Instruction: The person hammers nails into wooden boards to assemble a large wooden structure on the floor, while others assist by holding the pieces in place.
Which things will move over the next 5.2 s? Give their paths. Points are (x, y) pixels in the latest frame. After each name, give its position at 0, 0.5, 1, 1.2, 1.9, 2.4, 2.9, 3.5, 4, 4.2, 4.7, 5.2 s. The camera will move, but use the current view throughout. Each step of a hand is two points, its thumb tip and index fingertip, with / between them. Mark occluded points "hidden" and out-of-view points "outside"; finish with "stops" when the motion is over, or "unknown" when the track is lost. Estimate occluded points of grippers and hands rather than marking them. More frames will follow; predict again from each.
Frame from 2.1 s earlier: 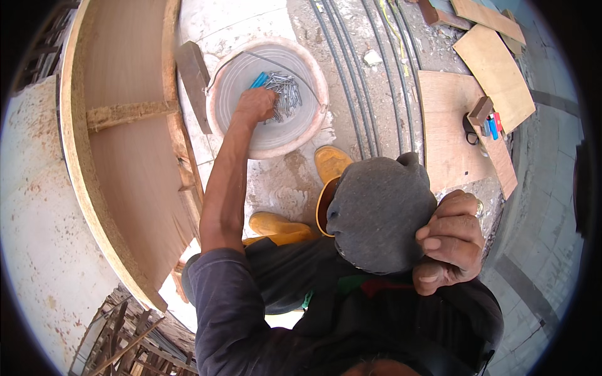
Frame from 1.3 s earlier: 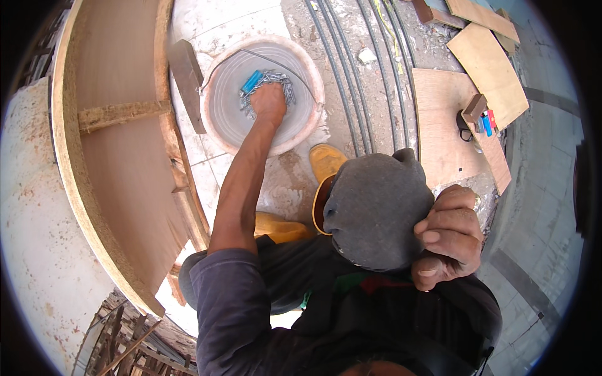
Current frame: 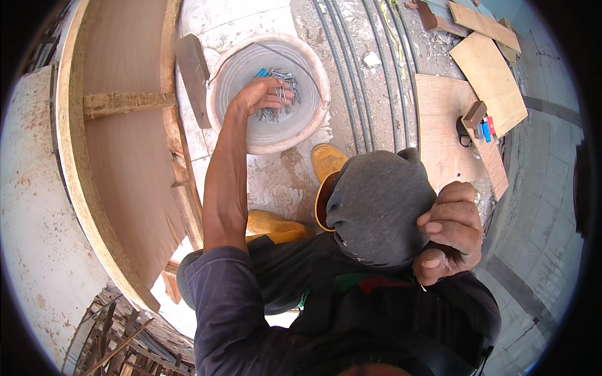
ball-peen hammer with wooden handle: hidden hidden hidden hidden hidden hidden (297, 355) (297, 355) (297, 355) (297, 355) (304, 349) (300, 338)
steel nail: hidden hidden hidden hidden (256, 109) (239, 155) hidden hidden hidden hidden hidden hidden
left hand: (281, 85)/(291, 87) (283, 105)/(296, 97) (292, 98)/(291, 98) (294, 98)/(294, 97) (261, 98)/(267, 92) (234, 137)/(242, 138) (249, 284)/(247, 278) (284, 313)/(284, 309) (297, 334)/(301, 332) (297, 337)/(304, 338) (307, 343)/(314, 341) (309, 344)/(318, 343)
right hand: (413, 268)/(432, 226) (417, 267)/(432, 228) (421, 267)/(438, 229) (427, 261)/(438, 225) (357, 261)/(371, 237) (361, 255)/(360, 228) (198, 219)/(201, 213) (246, 217)/(240, 213) unknown

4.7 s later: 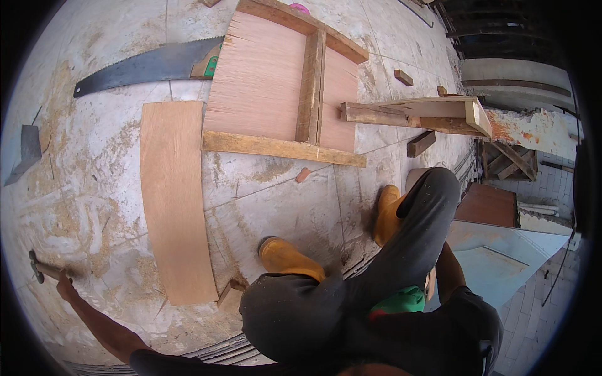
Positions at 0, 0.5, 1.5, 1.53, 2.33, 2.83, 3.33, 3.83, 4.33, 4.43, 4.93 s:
ball-peen hammer with wooden handle: (49, 271) (153, 287) (435, 185) (435, 182) (427, 175) (441, 175) (446, 179) (447, 176) (465, 149) (464, 148) (456, 145)
left hand: (58, 271)/(62, 279) (138, 308)/(149, 323) (418, 202)/(410, 201) (417, 199)/(409, 197) (399, 115)/(398, 115) (399, 112)/(398, 111) (396, 114)/(399, 110) (398, 117)/(401, 115) stops

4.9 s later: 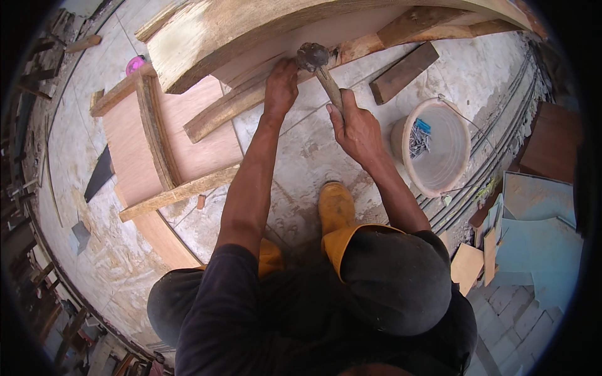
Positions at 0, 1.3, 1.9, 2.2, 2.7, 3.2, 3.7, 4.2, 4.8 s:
ball-peen hammer with wooden handle: (331, 89) (354, 90) (351, 93) (341, 84) (359, 102) (351, 118) (363, 94) (356, 83) (335, 85)
short wooden batten: (245, 97) (243, 94) (242, 93) (250, 90) (249, 89) (250, 85) (247, 93) stops
left hand: (295, 73)/(299, 65) (279, 91)/(278, 72) (281, 90)/(279, 73) (287, 83)/(286, 66) (287, 85)/(287, 76) (287, 85)/(288, 72) (281, 90)/(282, 72) (279, 88)/(280, 71) (280, 87)/(284, 67)
right hand: (333, 108)/(345, 99) (352, 106)/(359, 99) (341, 111)/(357, 96) (338, 94)/(350, 85) (354, 117)/(355, 109) (349, 132)/(347, 122) (344, 116)/(358, 94) (353, 106)/(360, 91) (336, 96)/(341, 83)

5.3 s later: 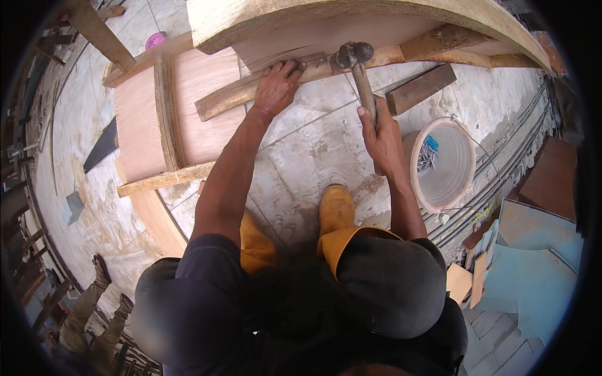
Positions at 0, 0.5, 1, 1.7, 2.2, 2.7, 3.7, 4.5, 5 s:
ball-peen hammer with wooden handle: (365, 94) (363, 90) (384, 97) (348, 91) (348, 89) (342, 97) (349, 131) (365, 110) (368, 152)
left hand: (299, 82)/(306, 64) (299, 84)/(306, 66) (298, 84)/(305, 65) (299, 84)/(306, 66) (301, 84)/(308, 66) (297, 83)/(304, 66) (294, 82)/(302, 63) (291, 88)/(302, 69) (263, 91)/(262, 67)
right hand: (363, 107)/(370, 101) (353, 103)/(365, 89) (357, 109)/(371, 101) (345, 107)/(357, 103) (349, 107)/(361, 105) (340, 118)/(352, 114) (340, 144)/(343, 145) (354, 133)/(358, 120) (360, 171)/(365, 160)

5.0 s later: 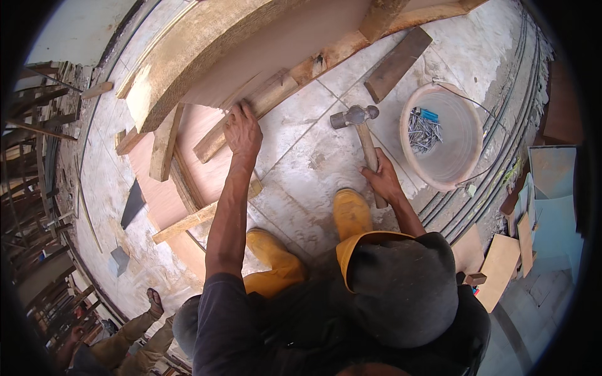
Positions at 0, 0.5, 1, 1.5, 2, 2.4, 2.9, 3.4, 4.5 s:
ball-peen hammer with wooden handle: (367, 148) (372, 159) (375, 163) (377, 154) (385, 156) (387, 154) (368, 154) (390, 161) (358, 168)
short wooden batten: (245, 114) (243, 117) (273, 145) (289, 135) (287, 136) (287, 133) (286, 129) (311, 134) (312, 162)
steel nail: hidden hidden (322, 130) (342, 127) (340, 126) (340, 125) (337, 125) (354, 116) (324, 132)
left hand: (251, 121)/(243, 101) (248, 126)/(247, 114) (288, 153)/(284, 126) (312, 136)/(299, 121) (309, 135)/(298, 121) (310, 132)/(299, 118) (310, 131)/(298, 116) (325, 127)/(318, 112) (319, 154)/(309, 162)
right hand: (363, 169)/(368, 156) (370, 182)/(375, 167) (371, 184)/(376, 173) (373, 170)/(379, 161) (376, 170)/(383, 166) (376, 169)/(385, 166) (368, 169)/(376, 166) (382, 176)/(387, 173) (357, 180)/(363, 174)

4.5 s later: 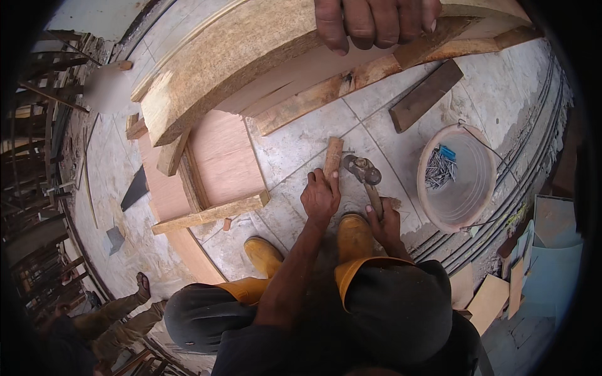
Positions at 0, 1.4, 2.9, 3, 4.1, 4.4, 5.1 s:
ball-peen hammer with wooden handle: (373, 195) (405, 178) (387, 212) stops
short wooden batten: (328, 179) (339, 181) (289, 109) (287, 110) (283, 110) stops
steel nail: (347, 152) (362, 154) hidden hidden hidden hidden hidden
left hand: (337, 173)/(325, 178) (352, 174)/(334, 177) (276, 129)/(277, 103) (275, 128)/(276, 104) (247, 139)/(235, 116) (258, 137)/(241, 114) (251, 133)/(245, 112)
right hand: (369, 207)/(376, 202) (393, 195)/(400, 198) (305, 107)/(302, 130) (310, 106)/(310, 125) (328, 98)/(333, 79) (325, 99)/(333, 81) (325, 99)/(328, 78)

